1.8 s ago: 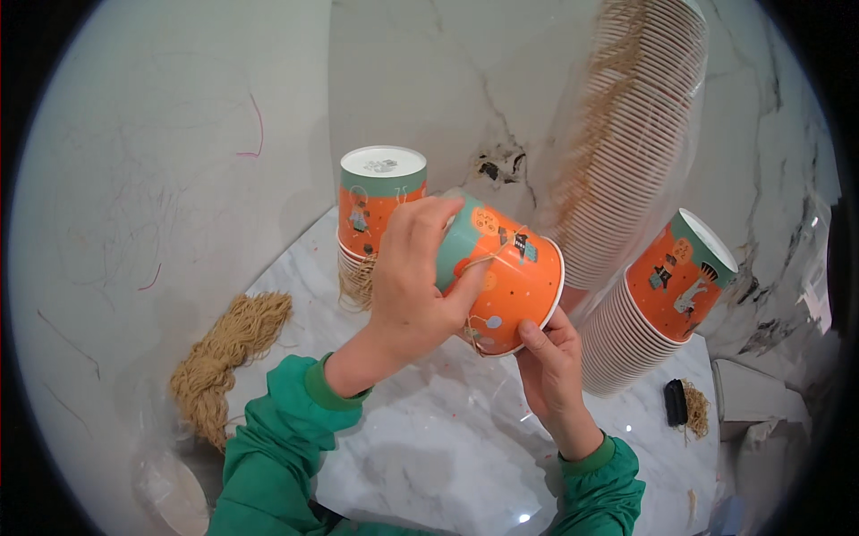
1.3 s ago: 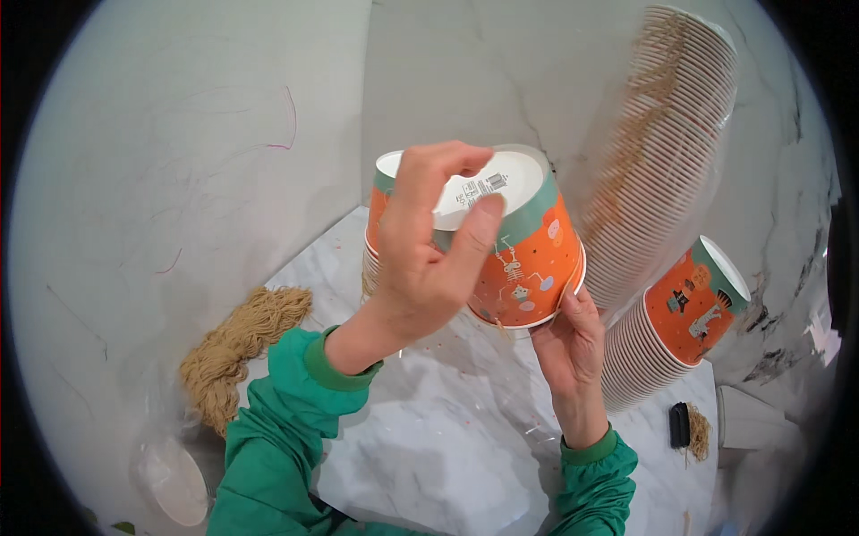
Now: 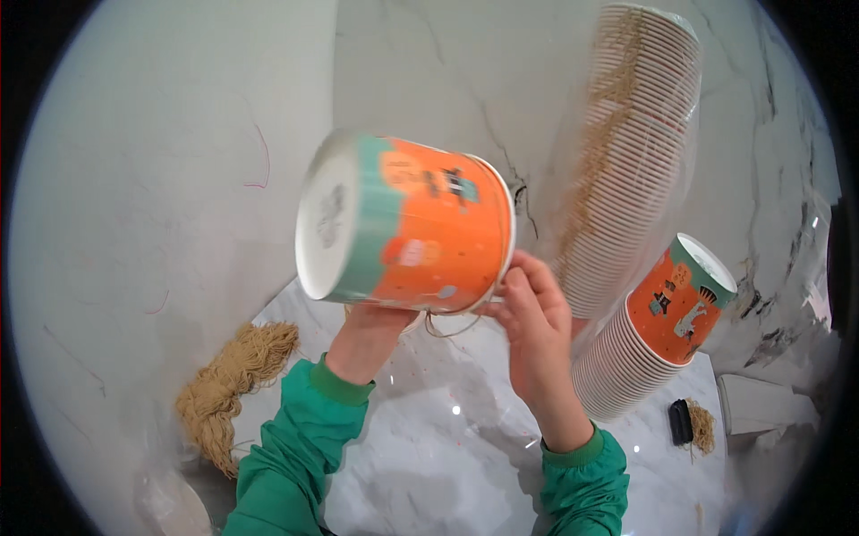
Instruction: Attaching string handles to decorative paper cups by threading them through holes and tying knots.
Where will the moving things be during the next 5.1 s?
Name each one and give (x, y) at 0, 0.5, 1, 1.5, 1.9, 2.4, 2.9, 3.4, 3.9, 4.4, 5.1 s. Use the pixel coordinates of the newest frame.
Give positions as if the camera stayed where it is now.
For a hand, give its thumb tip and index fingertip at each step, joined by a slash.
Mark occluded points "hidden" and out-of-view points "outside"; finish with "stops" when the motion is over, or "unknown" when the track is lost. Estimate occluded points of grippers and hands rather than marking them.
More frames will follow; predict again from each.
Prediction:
orange paper cup with string handle: (407, 224) (400, 230) (403, 252) (416, 224) (473, 297) (512, 377) (516, 407) (521, 390) (534, 392) (519, 319) (499, 208)
right hand: (514, 278)/(505, 254) (474, 304)/(494, 283) (521, 248)/(519, 261) (518, 292)/(508, 289) (571, 303)/(562, 294) (583, 348)/(578, 338) (589, 363)/(579, 352) (594, 357)/(581, 346) (594, 350)/(582, 341) (591, 301)/(575, 291) (564, 255)/(550, 242)

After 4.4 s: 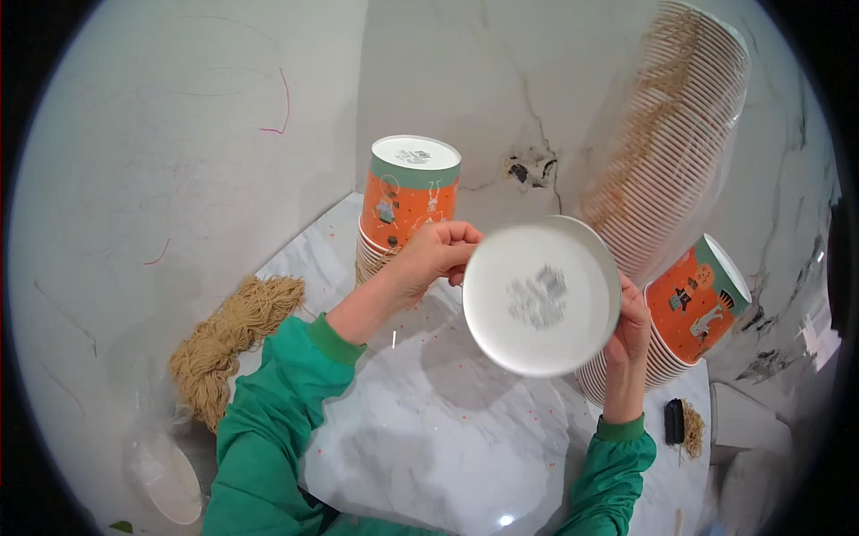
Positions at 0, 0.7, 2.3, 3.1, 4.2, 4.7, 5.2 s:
orange paper cup with string handle: (542, 296) (539, 179) (411, 167) (409, 183) (410, 190) stops
left hand: (488, 249)/(488, 254) (438, 173)/(455, 157) (377, 155)/(374, 138) (385, 187)/(370, 164) (378, 204)/(369, 195) (362, 212)/(361, 209) (359, 234)/(344, 205)
right hand: (614, 289)/(599, 276) (596, 237)/(583, 222) (457, 198)/(462, 190) (449, 215)/(459, 204) (433, 236)/(457, 218) (432, 255)/(453, 234) (543, 374)/(547, 357)

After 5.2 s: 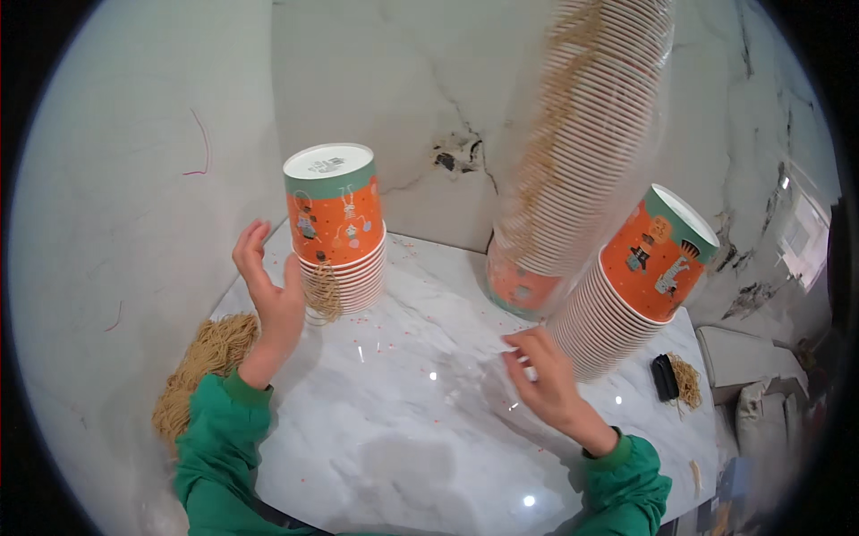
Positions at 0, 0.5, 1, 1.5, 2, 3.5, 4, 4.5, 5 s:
orange paper cup: (658, 255) (669, 261) (642, 265) (644, 261) (705, 170) (495, 274) (484, 288) (478, 311) (476, 304)
left hand: (292, 259)/(271, 233) (644, 249)/(666, 217) (686, 240)/(681, 235) (694, 226)/(686, 225) (709, 94)/(706, 101) (447, 241)/(443, 235) (481, 353)/(491, 338) (454, 331)/(450, 323) (439, 327)/(439, 321)
right hand: (506, 362)/(506, 343) (638, 344)/(647, 323) (635, 339)/(644, 321) (630, 339)/(642, 321) (629, 341)/(644, 320) (528, 337)/(535, 323) (513, 345)/(518, 331) (532, 324)/(544, 302) (531, 322)/(524, 329)

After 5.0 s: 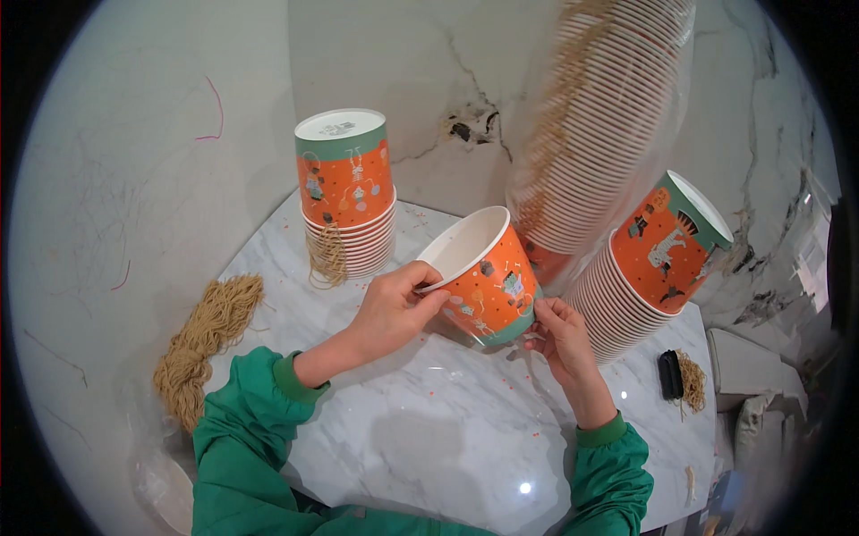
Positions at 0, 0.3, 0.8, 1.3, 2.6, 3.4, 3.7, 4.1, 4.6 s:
orange paper cup: (485, 277) (486, 271) (482, 265) (489, 262) (481, 266) (488, 269) (487, 266) (489, 259) (491, 258)
left hand: (442, 295)/(443, 289) (440, 291)/(437, 284) (437, 286)/(438, 276) (442, 308)/(445, 296) (439, 284)/(444, 267) (440, 304)/(452, 287) (440, 302)/(446, 285) stops
right hand: (539, 300)/(532, 307) (530, 305)/(532, 311) (510, 324)/(522, 323) (549, 297)/(544, 282) (510, 332)/(516, 315) (538, 306)/(542, 296) (524, 317)/(533, 307) (517, 321)/(530, 312) (511, 328)/(521, 310)

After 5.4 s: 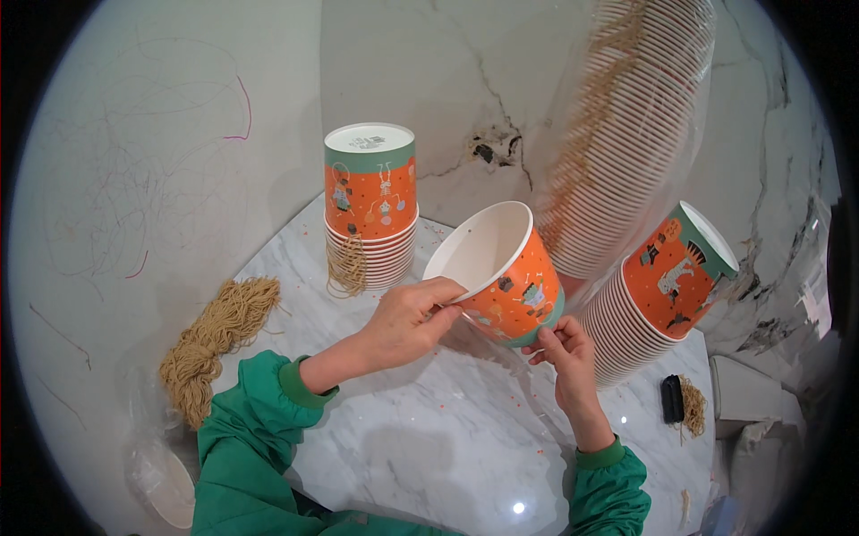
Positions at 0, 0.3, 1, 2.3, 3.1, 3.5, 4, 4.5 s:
orange paper cup: (498, 275) (500, 283) (486, 271) (502, 312) stops
left hand: (453, 309)/(467, 299) (456, 307)/(470, 293) (455, 321)/(467, 313) (469, 370)/(495, 357) (489, 370)/(505, 345) (480, 366)/(502, 336) (489, 397)/(515, 386) (517, 425)/(547, 415)
right hand: (544, 327)/(543, 329) (539, 331)/(539, 335) (532, 333)/(528, 335) (561, 320)/(558, 305) (567, 316)/(549, 315) (553, 373)/(552, 365) (674, 417)/(677, 416) (696, 382)/(702, 379)

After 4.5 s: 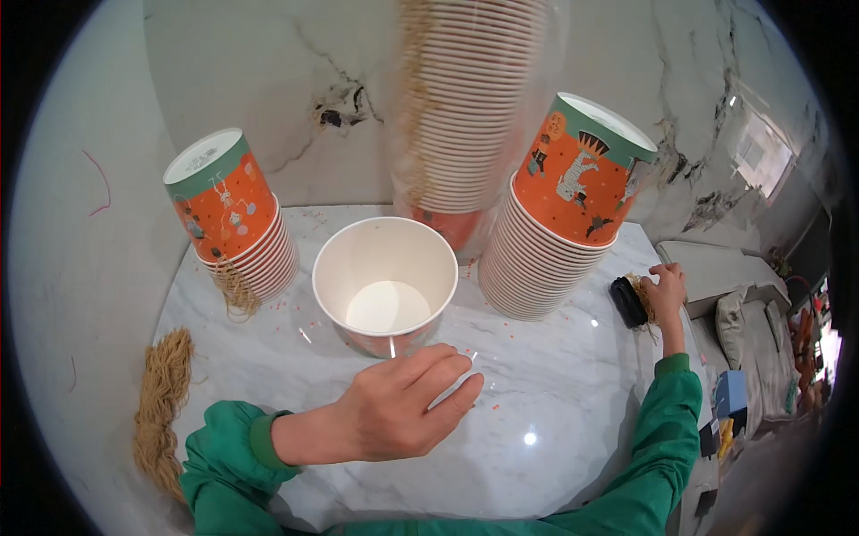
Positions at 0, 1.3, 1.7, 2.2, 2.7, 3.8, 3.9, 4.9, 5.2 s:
piece of tan string: hidden (522, 363) (485, 376) (510, 352) (486, 390) (431, 368) (429, 365) (422, 368) (430, 372)
left hand: (448, 397)/(474, 380) (477, 399)/(484, 354) (437, 380)/(447, 375) (411, 368)/(412, 369) (430, 394)/(426, 392) (399, 372)/(398, 371) (396, 368)/(396, 366) (403, 372)/(404, 388) (401, 376)/(405, 380)
right hand: (649, 276)/(655, 271) (538, 354)/(539, 349) (490, 359)/(488, 350) (596, 340)/(598, 338) (452, 411)/(436, 353) (415, 382)/(415, 340) (421, 375)/(420, 349) (440, 368)/(434, 361) (433, 378)/(425, 365)

